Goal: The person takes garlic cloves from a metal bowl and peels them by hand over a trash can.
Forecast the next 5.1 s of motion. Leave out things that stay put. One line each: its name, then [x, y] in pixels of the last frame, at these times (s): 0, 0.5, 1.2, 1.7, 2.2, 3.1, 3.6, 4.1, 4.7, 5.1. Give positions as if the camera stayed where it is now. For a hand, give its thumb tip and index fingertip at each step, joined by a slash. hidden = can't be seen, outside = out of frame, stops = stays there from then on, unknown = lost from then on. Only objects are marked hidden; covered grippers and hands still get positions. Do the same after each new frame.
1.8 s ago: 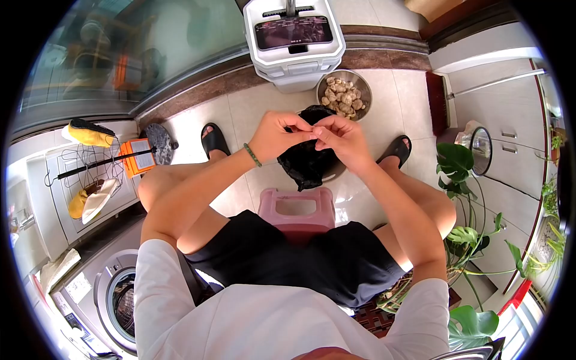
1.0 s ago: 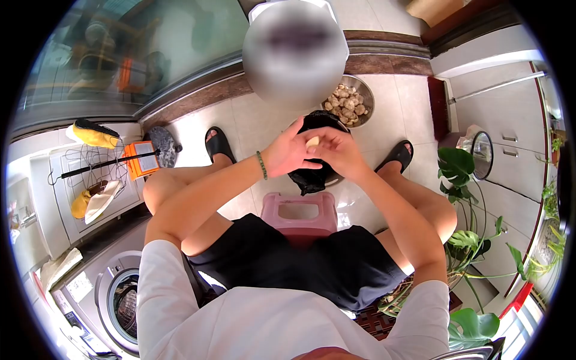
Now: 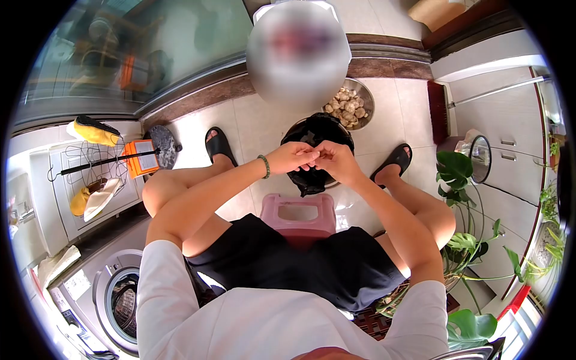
pale peeled garlic clove: [313, 150] [313, 153] [317, 141] [316, 143] [318, 145] [364, 126] hidden hidden hidden hidden
left hand: [317, 154]/[315, 161] [313, 149]/[314, 155] [318, 146]/[320, 145] [317, 146]/[315, 147] [316, 149]/[316, 147] [309, 161]/[316, 150] [314, 157]/[320, 152] [313, 160]/[319, 156] [313, 165]/[320, 162] [309, 167]/[314, 163]
right hand: [314, 160]/[314, 157] [319, 159]/[315, 152] [322, 147]/[322, 142] [322, 146]/[320, 146] [321, 150]/[316, 150] [364, 128]/[366, 126] [357, 117]/[359, 113] [351, 109]/[357, 103] [337, 107]/[337, 102] [350, 92]/[350, 88]

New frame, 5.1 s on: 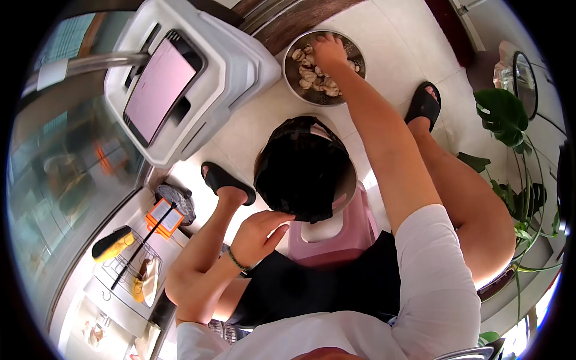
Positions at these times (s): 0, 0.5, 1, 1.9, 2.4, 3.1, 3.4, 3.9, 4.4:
garlic clove with papery skin: hidden hidden [307, 77] [263, 226] [269, 226] [277, 218] [276, 222] [277, 223] [276, 214]
left hand: [286, 227]/[291, 218] [288, 228]/[293, 218] [271, 227]/[275, 213] [265, 240]/[262, 219] [269, 229]/[273, 216] [258, 219]/[270, 217] [272, 227]/[279, 217] [273, 232]/[274, 221] [273, 225]/[275, 215]
right hand: [317, 50]/[315, 43] [299, 60]/[295, 52] [304, 84]/[306, 79] [274, 231]/[268, 218] [274, 241]/[272, 229] [276, 222]/[276, 215] [273, 228]/[272, 221] [286, 224]/[283, 220] [283, 216]/[283, 214]

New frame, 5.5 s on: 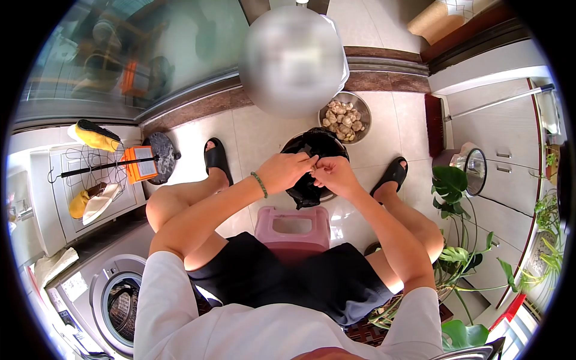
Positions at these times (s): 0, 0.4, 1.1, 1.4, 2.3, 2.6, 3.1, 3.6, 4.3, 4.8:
left hand: [304, 171]/[316, 158] [305, 173]/[317, 161] [310, 168]/[315, 159] [310, 164]/[313, 161] [312, 171]/[314, 163] [312, 170]/[313, 164] [311, 168]/[312, 166] [313, 165]/[315, 162] [311, 158]/[316, 151] [313, 170]/[313, 165]
right hand: [315, 171]/[315, 176] [315, 172]/[317, 179] [317, 170]/[317, 176] [321, 167]/[323, 169] [318, 170]/[322, 149] [317, 169]/[322, 147] [316, 167]/[317, 149] [320, 165]/[322, 151] [323, 166]/[323, 161] [322, 170]/[323, 167]

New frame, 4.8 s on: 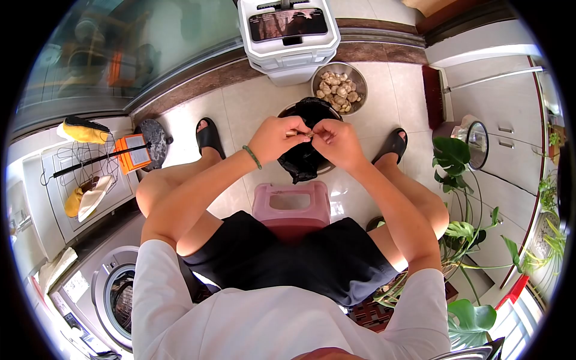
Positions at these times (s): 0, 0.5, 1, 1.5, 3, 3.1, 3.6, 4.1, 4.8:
garlic clove with papery skin: [311, 134] [312, 140] [313, 130] [313, 128] [308, 128] [309, 128] [312, 132] [310, 122] [308, 124]
left hand: [306, 138]/[306, 133] [306, 143]/[307, 140] [308, 133]/[311, 126] [309, 132]/[312, 128] [307, 132]/[310, 128] [307, 133]/[309, 129] [308, 138]/[309, 131] [306, 125]/[309, 121] [306, 125]/[309, 122]
right hand: [315, 138]/[317, 135] [314, 144]/[320, 143] [315, 132]/[321, 138] [317, 133]/[316, 134] [314, 129]/[312, 126] [315, 130]/[313, 126] [315, 132]/[318, 132] [317, 131]/[320, 133] [318, 128]/[316, 122]

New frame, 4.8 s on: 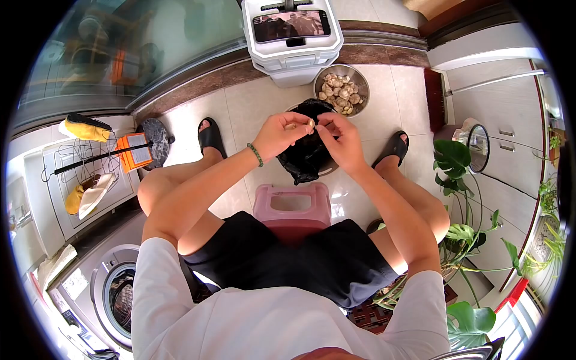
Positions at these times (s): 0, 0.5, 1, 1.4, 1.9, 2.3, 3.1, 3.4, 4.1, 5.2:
garlic clove with papery skin: [311, 125] [313, 132] [312, 138] [312, 141] [312, 140] [314, 134] [306, 140] [308, 142] [310, 132] [312, 136]
left hand: [308, 127]/[312, 123] [312, 132]/[315, 130] [312, 136]/[315, 136] [313, 141]/[315, 141] [313, 138]/[317, 139] [312, 131]/[317, 131] [305, 134]/[309, 140] [307, 136]/[310, 142] [308, 132]/[312, 132] [310, 129]/[313, 136]
right hand: [320, 129]/[318, 124] [322, 131]/[320, 127] [320, 136]/[320, 124] [320, 140]/[312, 128] [320, 140]/[313, 132] [323, 133]/[324, 125] [324, 147]/[307, 130] [322, 149]/[305, 134] [319, 145]/[312, 134] [320, 145]/[317, 139]

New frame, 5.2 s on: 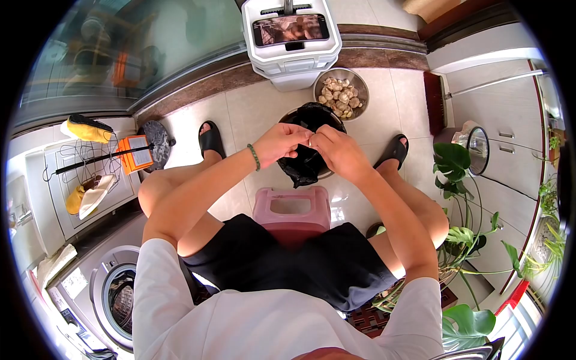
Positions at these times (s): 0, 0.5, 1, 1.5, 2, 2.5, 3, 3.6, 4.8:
garlic clove with papery skin: [311, 139] [309, 138] [311, 135] [309, 136] [309, 139] [310, 134] [304, 123] [309, 132] [308, 136]
left hand: [309, 132]/[312, 139] [307, 131]/[315, 136] [307, 130]/[313, 133] [307, 131]/[308, 131] [309, 132]/[310, 138] [307, 128]/[316, 130] [301, 117]/[311, 116] [307, 133]/[311, 122] [306, 132]/[308, 132]
right hand: [319, 148]/[316, 143] [316, 147]/[315, 140] [319, 146]/[318, 139] [319, 138]/[322, 136] [319, 140]/[323, 136] [319, 145]/[322, 139] [318, 148]/[321, 146] [315, 136]/[313, 130] [316, 133]/[311, 134]

